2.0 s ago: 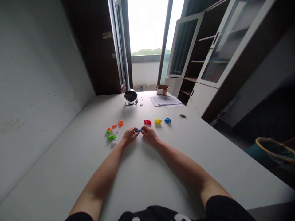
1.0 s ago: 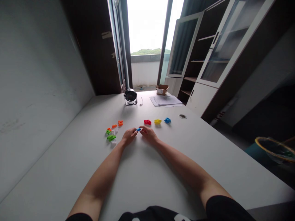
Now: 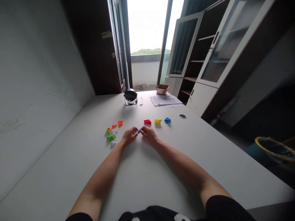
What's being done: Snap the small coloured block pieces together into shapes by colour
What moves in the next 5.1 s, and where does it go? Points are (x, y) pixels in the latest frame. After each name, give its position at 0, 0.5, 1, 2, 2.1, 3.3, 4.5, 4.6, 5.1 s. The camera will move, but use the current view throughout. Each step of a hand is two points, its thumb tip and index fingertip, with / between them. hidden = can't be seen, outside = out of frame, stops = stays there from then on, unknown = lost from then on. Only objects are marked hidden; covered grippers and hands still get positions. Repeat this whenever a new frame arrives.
small blue block piece: (139, 131) (139, 131) (139, 130) (139, 131) (139, 131) (168, 122) stops
right hand: (141, 131)/(141, 132) (141, 130)/(142, 132) (141, 131)/(140, 128) (140, 133)/(139, 132) (140, 133)/(139, 132) (170, 124)/(170, 124) (167, 125)/(167, 123) stops

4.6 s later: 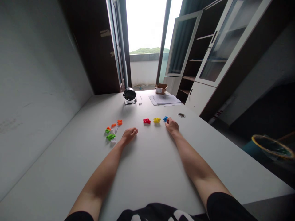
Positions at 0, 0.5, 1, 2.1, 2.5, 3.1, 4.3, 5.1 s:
small orange block piece: (120, 123) (120, 123) (120, 123) (120, 123) (120, 123) (121, 123) (133, 130) (135, 132)
left hand: (136, 130)/(138, 134) (137, 131)/(137, 134) (137, 131)/(137, 134) (126, 128)/(126, 127) (129, 129)/(128, 128) (127, 129)/(126, 125) (133, 130)/(133, 130) (134, 134)/(134, 133)
right hand: (167, 123)/(167, 122) (167, 122)/(166, 122) (165, 122)/(164, 122) (135, 136)/(133, 136) (136, 136)/(134, 137) (135, 137)/(133, 138) (141, 130)/(140, 131) (142, 134)/(139, 131)

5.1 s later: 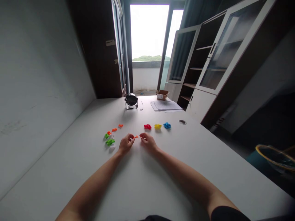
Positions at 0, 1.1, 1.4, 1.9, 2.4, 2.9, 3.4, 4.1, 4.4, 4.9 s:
small orange block piece: (136, 138) (137, 138) (138, 138) (137, 138) (138, 140) (138, 139) (139, 139) (148, 132) stops
left hand: (134, 139)/(134, 138) (135, 141)/(137, 138) (135, 140)/(136, 139) (135, 139)/(136, 140) (136, 140)/(136, 142) (134, 139)/(134, 143) (134, 139)/(134, 142) (136, 142)/(137, 143) (136, 142)/(137, 144) (129, 137)/(130, 138)
right hand: (143, 139)/(140, 136) (139, 139)/(139, 141) (140, 138)/(138, 137) (138, 141)/(137, 137) (139, 137)/(139, 140) (138, 142)/(137, 135) (139, 142)/(138, 136) (148, 133)/(151, 132) (148, 134)/(151, 132) (144, 136)/(143, 134)

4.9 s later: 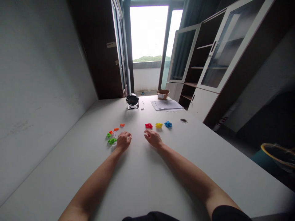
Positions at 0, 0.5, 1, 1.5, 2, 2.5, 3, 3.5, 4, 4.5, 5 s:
small orange block piece: (111, 133) (111, 132) (111, 131) (115, 127) (135, 138) (138, 138) stops
left hand: (131, 136)/(132, 137) (115, 133)/(115, 133) (115, 133)/(114, 132) (118, 132)/(118, 128) (135, 140)/(135, 138) (137, 141)/(137, 139) (137, 141)/(138, 140) (137, 142)/(138, 138) (137, 140)/(137, 138) stops
right hand: (146, 135)/(145, 133) (144, 138)/(143, 139) (144, 139)/(144, 140) (144, 139)/(144, 140) (144, 138)/(142, 135) (141, 141)/(139, 137) (141, 141)/(140, 139) (142, 141)/(143, 141) (141, 139)/(140, 137) (141, 142)/(140, 139) (141, 142)/(140, 139)

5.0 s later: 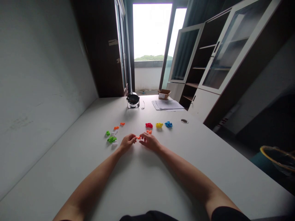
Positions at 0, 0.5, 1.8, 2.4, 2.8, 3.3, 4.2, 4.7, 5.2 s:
small orange block piece: (138, 138) (140, 139) (139, 137) (141, 139) (139, 139) (139, 138) (150, 129) stops
right hand: (141, 141)/(140, 138) (141, 141)/(142, 141) (141, 141)/(141, 139) (141, 140)/(143, 141) (141, 140)/(140, 136) (142, 140)/(140, 136) (152, 130)/(154, 129) (152, 131)/(153, 130) (151, 132)/(151, 130)

